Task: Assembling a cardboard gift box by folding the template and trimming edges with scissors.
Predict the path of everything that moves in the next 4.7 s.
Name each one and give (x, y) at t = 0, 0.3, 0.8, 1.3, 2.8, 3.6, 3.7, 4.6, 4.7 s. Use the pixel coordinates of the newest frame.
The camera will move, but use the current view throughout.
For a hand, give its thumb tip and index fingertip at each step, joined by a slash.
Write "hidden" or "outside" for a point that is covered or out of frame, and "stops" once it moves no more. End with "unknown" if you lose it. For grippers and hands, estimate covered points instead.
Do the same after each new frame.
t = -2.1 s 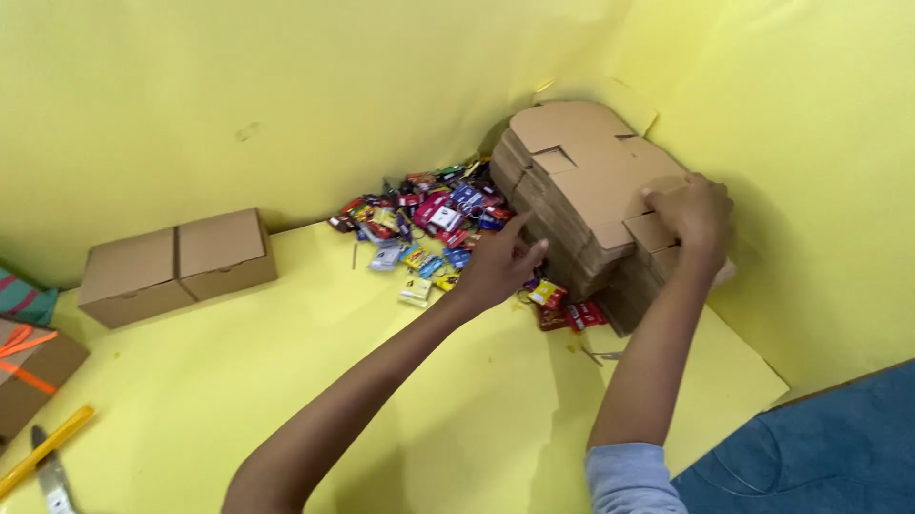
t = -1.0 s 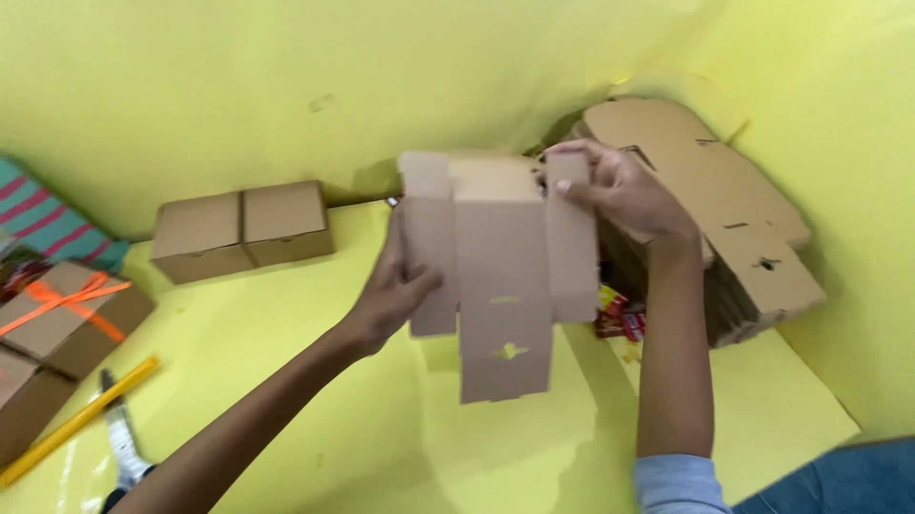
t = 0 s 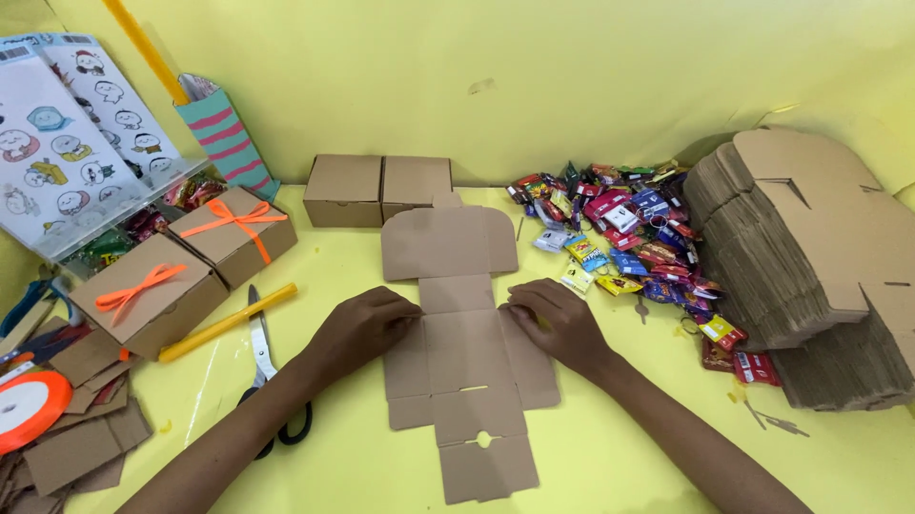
flat brown cardboard box template: (463, 343) (460, 344) (463, 345) (462, 346) (468, 362) (463, 353) (462, 354) (459, 332) (459, 331)
left hand: (404, 326)/(411, 319) (408, 355)/(411, 341) (425, 456)/(420, 318) (416, 396)/(416, 333) (418, 389)/(423, 344) (419, 393)/(437, 317) (413, 418)/(437, 315) (407, 432)/(437, 315) (409, 433)/(437, 315)
right hand: (513, 308)/(511, 303) (510, 341)/(520, 335) (529, 415)/(516, 334) (532, 380)/(520, 340) (533, 415)/(529, 378) (488, 498)/(464, 485) (502, 501)/(465, 481) (487, 414)/(478, 403) (487, 393)/(482, 389)

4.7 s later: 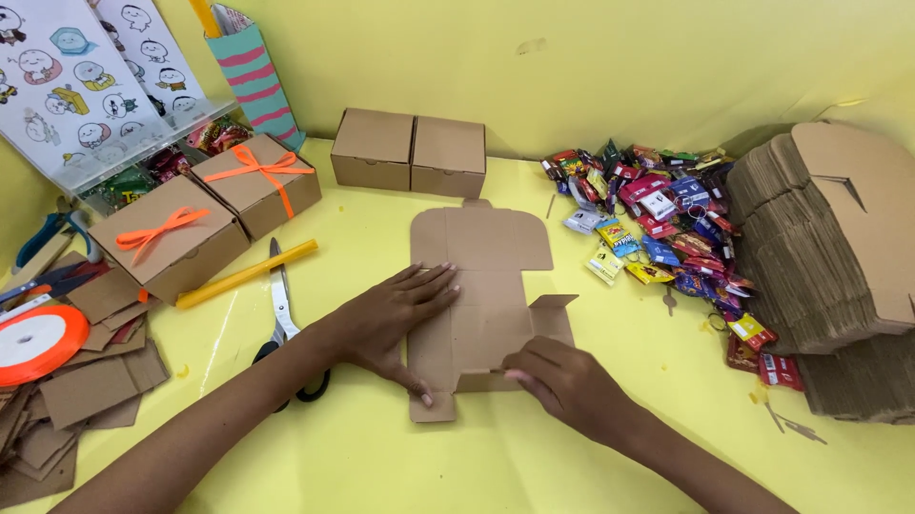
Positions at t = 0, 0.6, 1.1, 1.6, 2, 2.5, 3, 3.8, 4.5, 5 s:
flat brown cardboard box template: (486, 307) (483, 302) (484, 308) (487, 324) (488, 323) (488, 327) (490, 340) stops
left hand: (426, 405)/(463, 289) (428, 411)/(464, 292) (446, 326)/(458, 288) (440, 329)/(435, 258) (444, 329)/(435, 252) (440, 338)/(470, 268) (446, 338)/(473, 255) (463, 274)/(462, 235) (442, 276)/(431, 220) (448, 276)/(447, 243)
right hand: (511, 373)/(505, 368) (494, 339)/(504, 334) (501, 406)/(515, 390) (534, 312)/(531, 289) (537, 301)/(535, 296) (530, 309)/(522, 281) (522, 313)/(493, 259) (502, 277)/(503, 249) (518, 269)/(549, 224) (519, 263)/(536, 237)

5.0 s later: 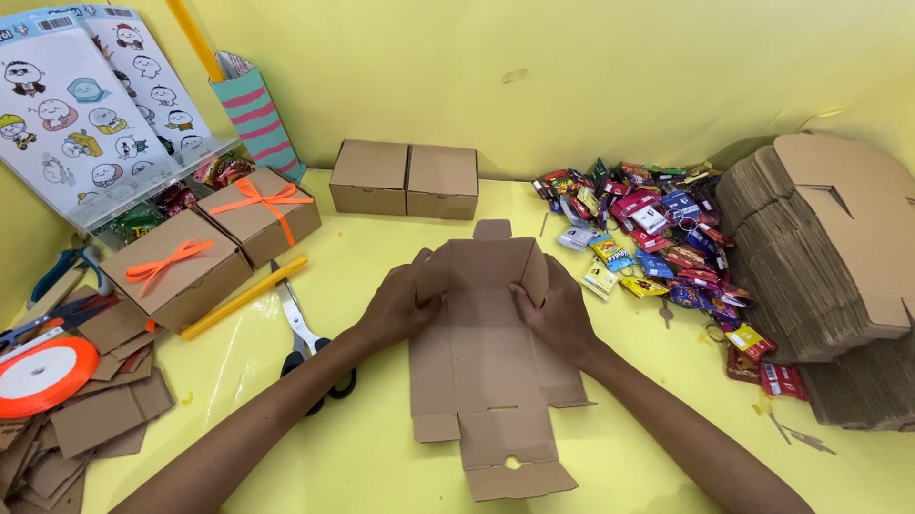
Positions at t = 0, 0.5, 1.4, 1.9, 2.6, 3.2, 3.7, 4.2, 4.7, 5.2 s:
black-handled scissors: (302, 334) (302, 334) (302, 334) (302, 334) (302, 334) (262, 378) (301, 372) (338, 362) (340, 375) (306, 414)
yellow glue stick: (244, 297) (244, 297) (244, 297) (244, 297) (244, 297) (239, 306) (238, 326) (254, 345) (251, 351) (256, 355)
left hand: (444, 299)/(443, 267) (452, 322)/(462, 273) (453, 313)/(462, 299) (447, 283)/(426, 269) (430, 288)/(422, 236) (282, 287)/(286, 273) (300, 294)/(297, 285) (311, 310)/(310, 298) (311, 307)/(315, 302) (316, 316)/(321, 314)
right hand: (513, 284)/(528, 257) (519, 285)/(531, 286) (535, 322)/(534, 296) (549, 301)/(569, 254) (525, 318)/(521, 295) (322, 400)/(317, 380) (340, 390)/(370, 349) (368, 361)/(371, 353) (385, 341)/(364, 363) (358, 368)/(364, 404)

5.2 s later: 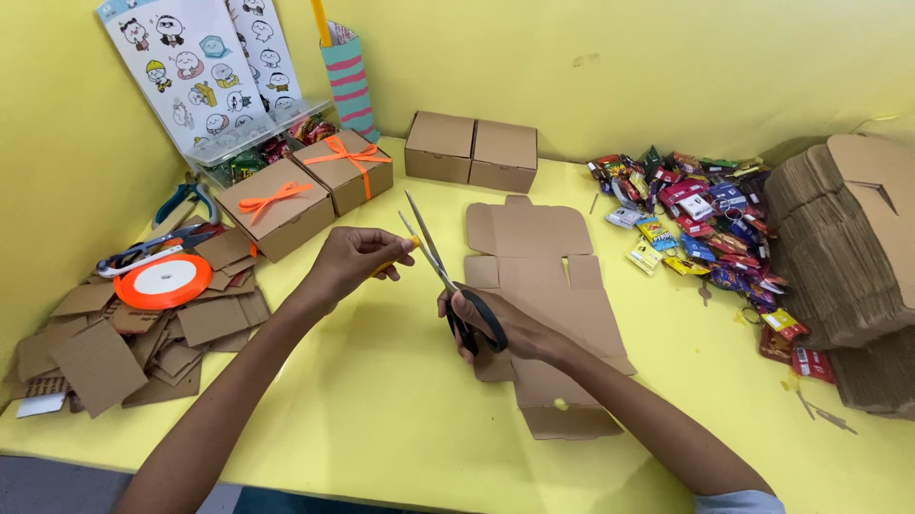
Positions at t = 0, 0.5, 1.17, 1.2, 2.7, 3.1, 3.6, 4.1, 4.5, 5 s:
yellow glue stick: (375, 266) (386, 278) (387, 275) (385, 275) (397, 294) (389, 288) (388, 276) (386, 283) (385, 285) (370, 256)
left hand: (411, 248)/(412, 249) (421, 259)/(422, 256) (427, 260)/(429, 261) (426, 260)/(428, 261) (439, 272)/(442, 267) (430, 272)/(431, 270) (429, 265)/(431, 263) (428, 272)/(433, 271) (428, 271)/(433, 272) (400, 233)/(406, 243)
right hand: (450, 289)/(446, 325) (441, 300)/(447, 328) (434, 317)/(450, 334) (435, 317)/(450, 332) (441, 334)/(448, 339) (433, 339)/(448, 340) (434, 322)/(449, 336) (431, 300)/(451, 336) (429, 297)/(454, 336) (460, 268)/(440, 288)

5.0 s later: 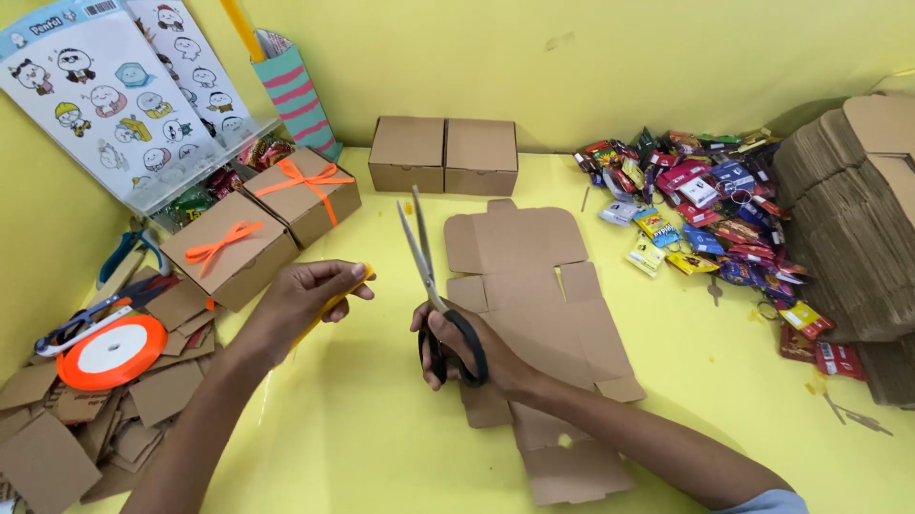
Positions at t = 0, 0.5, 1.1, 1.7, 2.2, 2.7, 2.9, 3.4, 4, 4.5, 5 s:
black-handled scissors: (436, 303) (431, 303) (420, 320) stops
yellow glue stick: (329, 304) (362, 286) (368, 269) (348, 292) (348, 292) (348, 291) (344, 291) (352, 289) (371, 281) (370, 281) (376, 286)
left hand: (363, 270)/(372, 278) (377, 279)/(387, 279) (367, 268)/(375, 291) (381, 275)/(385, 291) (383, 280)/(382, 287) (381, 277)/(376, 291) (378, 274)/(371, 288) (380, 277)/(378, 290) (380, 280)/(382, 287) (380, 281)/(378, 293) (388, 284)/(385, 298)
right hand: (432, 308)/(414, 328) (418, 349)/(411, 337) (412, 362)/(407, 348) (428, 366)/(427, 357) (425, 361)/(430, 357) (419, 357)/(428, 358) (419, 360)/(426, 360) (416, 356)/(427, 359) (432, 376)/(431, 359) (400, 376)/(431, 358) (418, 364)/(429, 357)

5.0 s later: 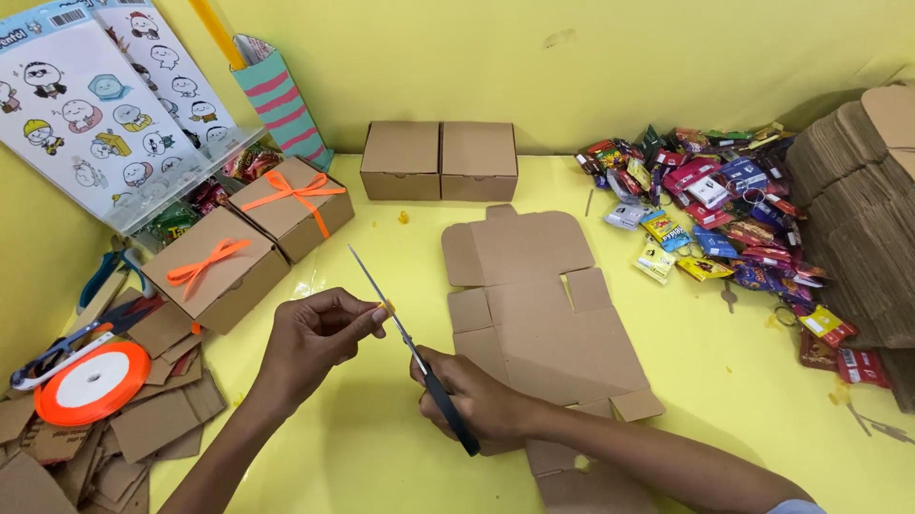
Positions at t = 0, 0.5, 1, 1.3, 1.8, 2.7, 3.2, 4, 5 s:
left hand: (384, 312)/(382, 327) (382, 312)/(382, 325) (385, 318)/(382, 332) (386, 314)/(380, 330) (383, 315)/(382, 329) (390, 320)/(385, 339) (383, 312)/(378, 327) (364, 304)/(368, 314) (365, 311)/(365, 320)
right hand: (419, 397)/(431, 389) (425, 401)/(430, 386) (425, 403)/(427, 387) (421, 398)/(427, 385) (421, 406)/(428, 387) (414, 410)/(430, 388) (398, 391)/(424, 382) (402, 413)/(421, 400) (396, 410)/(420, 403)

